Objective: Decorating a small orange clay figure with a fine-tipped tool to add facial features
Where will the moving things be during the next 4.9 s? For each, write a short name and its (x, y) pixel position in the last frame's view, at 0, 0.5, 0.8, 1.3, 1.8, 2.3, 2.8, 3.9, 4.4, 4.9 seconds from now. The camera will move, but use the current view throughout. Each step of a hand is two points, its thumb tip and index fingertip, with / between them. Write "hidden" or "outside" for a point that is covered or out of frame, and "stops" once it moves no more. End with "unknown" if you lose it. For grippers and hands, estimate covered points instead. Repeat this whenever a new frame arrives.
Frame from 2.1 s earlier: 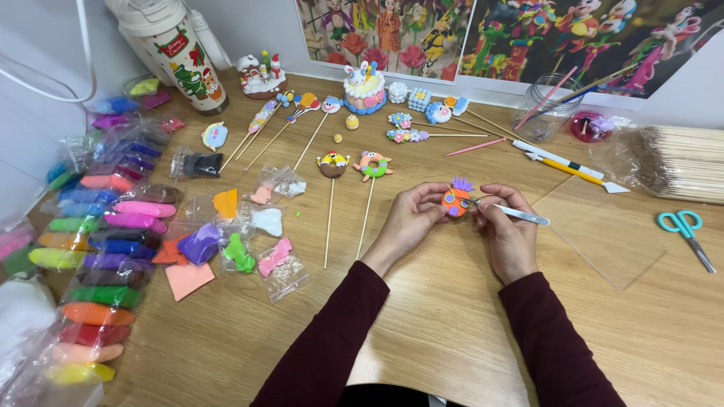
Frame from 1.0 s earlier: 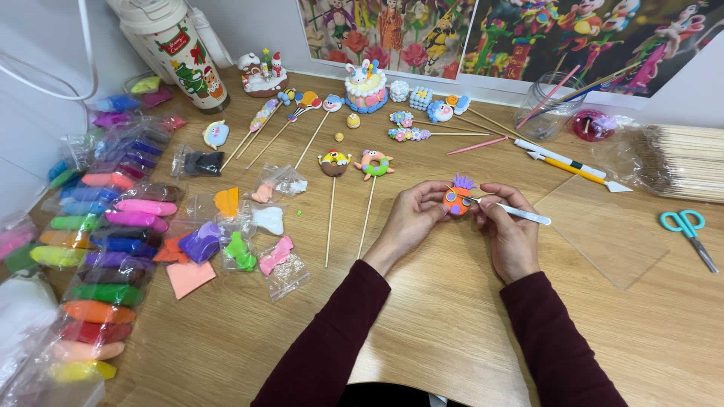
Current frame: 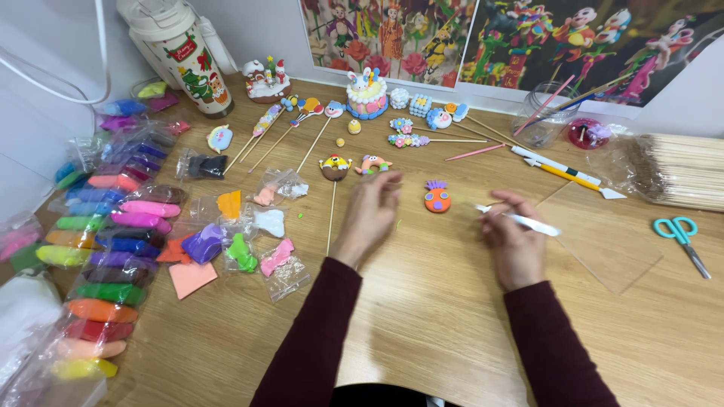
metal tweezers: (519, 219) (441, 232) (502, 214) (466, 202) (464, 201) (465, 200) (466, 199) (466, 204) (457, 205) (457, 205)
left hand: (397, 196)/(402, 176) (389, 243)/(403, 228) (398, 223)/(397, 222) (437, 213)/(428, 192) (437, 211)/(430, 193) (437, 211)/(429, 193) (436, 211)/(430, 193) (436, 210)/(428, 189) (434, 210)/(426, 196) (434, 209)/(427, 195)
right hand: (490, 214)/(492, 194) (422, 233)/(418, 217) (490, 200)/(473, 190) (450, 198)/(444, 189) (448, 197)/(444, 185) (446, 197)/(443, 182) (449, 197)/(445, 181) (449, 203)/(444, 189) (442, 206)/(434, 189) (441, 207)/(433, 190)

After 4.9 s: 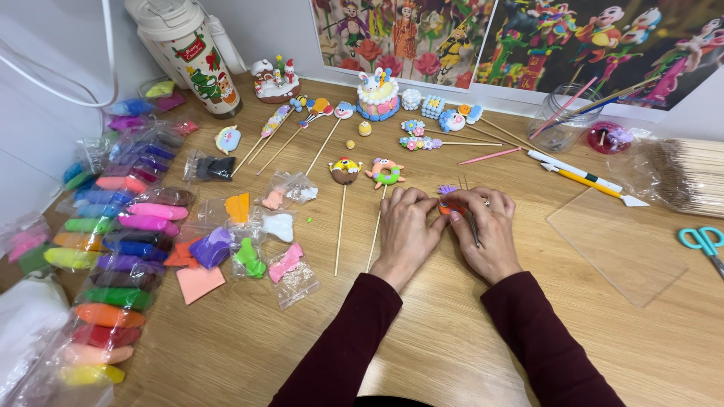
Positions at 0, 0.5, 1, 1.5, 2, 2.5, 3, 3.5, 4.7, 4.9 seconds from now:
orange clay figure with purple hair: (447, 206) (447, 205) (451, 202) (458, 195) (444, 195) (449, 205) stops
metal tweezers: (471, 215) (473, 214) (489, 208) (473, 203) (483, 230) (468, 234) (472, 233) (480, 233) stops
left hand: (447, 218)/(439, 203) (447, 219)/(441, 205) (451, 221)/(435, 200) (429, 205)/(437, 192) (433, 184)/(448, 191) (438, 187)/(452, 203) stops
right hand: (454, 216)/(446, 198) (456, 214)/(448, 196) (466, 212)/(469, 186) (456, 215)/(481, 193) (459, 218)/(483, 217) (445, 225)/(459, 219) (451, 223)/(462, 217) stops

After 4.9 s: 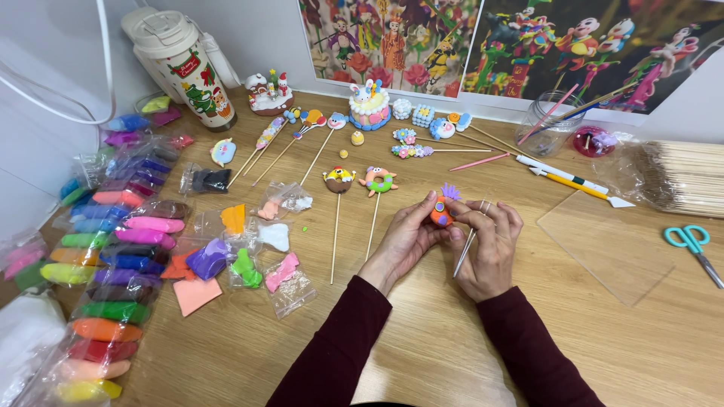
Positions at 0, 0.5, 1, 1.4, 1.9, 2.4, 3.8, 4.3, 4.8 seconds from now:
metal tweezers: (469, 241) (471, 242) (503, 226) (493, 227) (493, 228) (496, 227) (525, 215) (524, 211) (541, 207)
left hand: (435, 194)/(447, 206) (433, 194)/(443, 199) (433, 195)/(444, 197) (446, 205)/(454, 205) (453, 214)/(453, 204) (451, 213)/(449, 203) (400, 224)/(399, 225) (409, 227)/(401, 226) (411, 224)/(410, 230)
right hand: (451, 226)/(456, 222) (456, 229)/(456, 224) (489, 212)/(488, 205) (466, 212)/(463, 203) (467, 212)/(463, 207) (465, 216)/(468, 206) (538, 204)/(541, 210) (531, 193)/(533, 206) (560, 208)/(560, 206)

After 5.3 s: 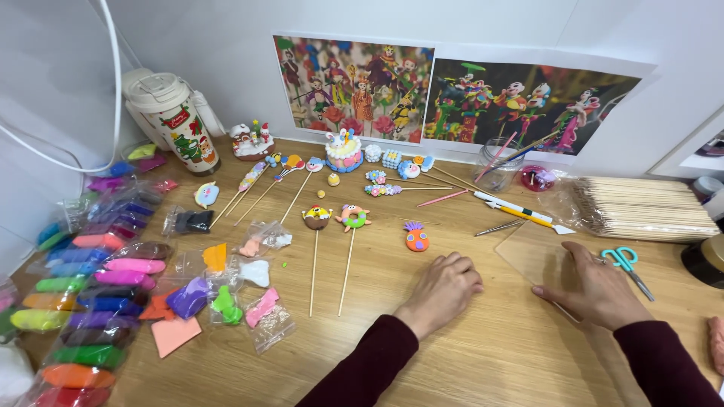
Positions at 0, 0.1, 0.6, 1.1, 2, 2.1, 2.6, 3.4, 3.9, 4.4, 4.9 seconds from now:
clear acrylic plate: (549, 269) (548, 268) (513, 292) (479, 301) (469, 288) (475, 286) (496, 304) (547, 311) (472, 291) (459, 301) (462, 287)
lime green clay piece: (284, 265) (284, 265) (284, 265) (284, 265) (284, 265) (284, 265) (284, 265) (391, 274) (460, 280) (455, 285) (457, 277)
tiny lime green clay bit: hidden hidden (483, 282) (467, 290) (465, 280) (465, 279) (468, 291) hidden hidden hidden hidden
left hand: (483, 287)/(477, 286) (487, 284)/(484, 284) (399, 248)/(405, 241) (396, 246)/(404, 239) (339, 237)/(347, 227) (328, 241)/(334, 230) (265, 274)/(269, 266) (450, 288)/(461, 287) (395, 258)/(409, 251) (397, 257)/(408, 246) (397, 256)/(407, 245)
right hand: (535, 292)/(565, 246) (535, 294)/(567, 249) (507, 327)/(539, 274) (486, 348)/(498, 293) (486, 350)/(500, 291) (490, 346)/(504, 287) (501, 322)/(511, 262) (552, 336)/(566, 276) (482, 339)/(489, 273) (474, 353)/(469, 275) (474, 334)/(480, 266)

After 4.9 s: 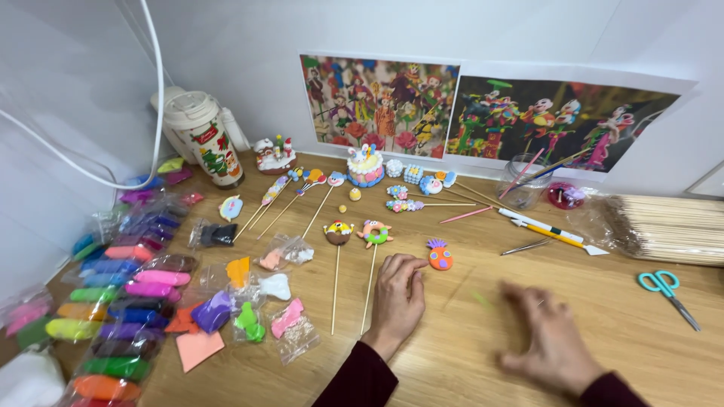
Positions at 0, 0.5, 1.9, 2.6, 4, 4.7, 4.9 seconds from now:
clear acrylic plate: (486, 311) (502, 303) (487, 311) (485, 327) (473, 312) (482, 303) (490, 296)
left hand: (417, 275)/(428, 264) (415, 272)/(426, 263) (429, 281)/(435, 271) (429, 279)/(435, 270) (406, 267)/(408, 262) stops
right hand: (499, 360)/(504, 287) (504, 352)/(515, 283) (488, 356)/(484, 292) (486, 372)/(490, 294) (465, 348)/(479, 284) (469, 336)/(486, 281) (474, 325)/(496, 271)

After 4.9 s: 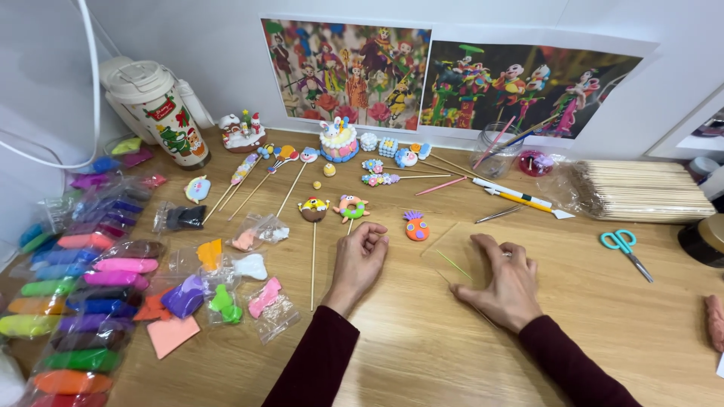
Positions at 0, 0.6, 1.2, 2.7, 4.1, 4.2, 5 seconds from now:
orange clay figure with purple hair: (417, 228) (417, 228) (417, 228) (402, 211) stops
metal tweezers: (499, 215) (499, 215) (499, 215) (479, 271) (574, 274) (571, 273) (469, 275)
clear acrylic plate: (466, 262) (461, 265) (544, 298) (567, 280) (557, 279) (552, 278) (442, 282)
lime green clay piece: (452, 262) (458, 271) (440, 279) (441, 277) (444, 281) (444, 281) (436, 277)
left hand: (384, 239)/(387, 234) (384, 237)/(387, 233) (396, 235)/(387, 220) (392, 215)/(392, 202) stops
right hand: (452, 291)/(472, 238) (450, 307)/(462, 250) (540, 314)/(566, 251) (459, 270)/(459, 276) (542, 297)/(578, 262) (533, 297)/(568, 262) (436, 314)/(464, 279)

